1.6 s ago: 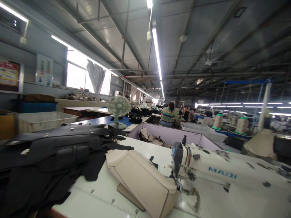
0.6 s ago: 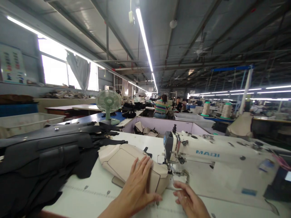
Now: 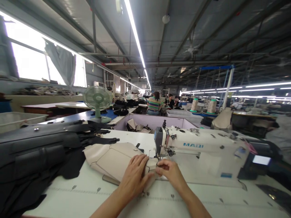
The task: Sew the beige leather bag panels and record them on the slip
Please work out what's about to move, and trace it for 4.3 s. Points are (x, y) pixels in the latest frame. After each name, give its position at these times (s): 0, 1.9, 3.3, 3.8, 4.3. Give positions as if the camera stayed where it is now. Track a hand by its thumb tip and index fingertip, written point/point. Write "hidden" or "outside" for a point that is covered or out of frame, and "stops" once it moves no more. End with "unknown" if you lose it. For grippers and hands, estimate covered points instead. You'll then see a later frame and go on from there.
beige leather bag panel with dark seams: (122, 162) (139, 158) (136, 159) (139, 161) (140, 163)
left hand: (151, 173)/(151, 158) (160, 194)/(162, 199) (165, 193)/(162, 195) (164, 204)/(162, 203) unknown
right hand: (155, 169)/(157, 167) (172, 207)/(169, 198) (162, 196)/(158, 188) unknown

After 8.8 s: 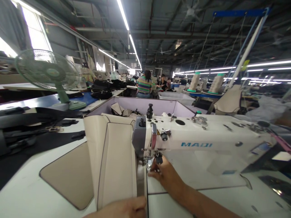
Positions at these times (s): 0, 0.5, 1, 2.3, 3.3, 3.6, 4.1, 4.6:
beige leather bag panel with dark seams: hidden (114, 163) (115, 155) (98, 162) (104, 146) (106, 148) (111, 148) (110, 143)
right hand: (151, 174)/(152, 171) (148, 191)/(143, 189) (147, 193)/(147, 196) (146, 203)/(147, 206) (144, 179)/(145, 183) (145, 181)/(145, 187) (149, 183)/(142, 182) (149, 181)/(143, 177)

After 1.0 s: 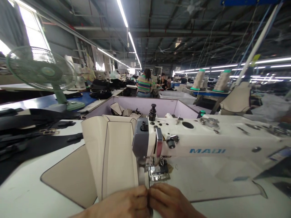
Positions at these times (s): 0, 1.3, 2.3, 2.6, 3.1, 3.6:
beige leather bag panel with dark seams: (115, 160) (95, 169) (103, 150) (105, 152) (110, 152) (109, 146)
left hand: outside outside/(138, 215) (126, 196)/(139, 177) (135, 193)/(143, 188) (139, 194)/(146, 187) (138, 184)/(144, 178)
right hand: (151, 205)/(150, 206) (150, 217)/outside (147, 186)/(148, 191) (149, 190)/(149, 196) (152, 191)/(145, 190) (153, 188)/(145, 184)

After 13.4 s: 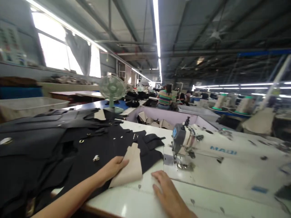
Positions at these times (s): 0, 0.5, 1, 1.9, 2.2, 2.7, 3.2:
beige bag panel with black lining and clasp: (121, 157) (148, 164) (148, 155) (158, 171) (158, 177) (158, 174) (161, 172)
left hand: (134, 159)/(129, 169) (159, 173)/(159, 178) (166, 147)/(160, 152) (166, 159)/(162, 163) (165, 161)/(160, 166) (152, 168)/(167, 164) (166, 165)/(173, 161)
right hand: (157, 185)/(151, 176) (160, 196)/(161, 187) (165, 160)/(169, 169) (172, 178)/(172, 177) (173, 186)/(173, 188) (172, 180)/(175, 187) (180, 172)/(180, 180)

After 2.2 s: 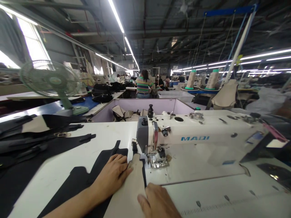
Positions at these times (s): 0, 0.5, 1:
beige bag panel with black lining and clasp: (121, 197) (121, 192) (125, 187)
left hand: (132, 169)/(125, 178) (109, 190)/(130, 176) (133, 174)/(142, 165)
right hand: (143, 198)/(144, 200) (144, 188)/(147, 197) (151, 176)/(152, 185)

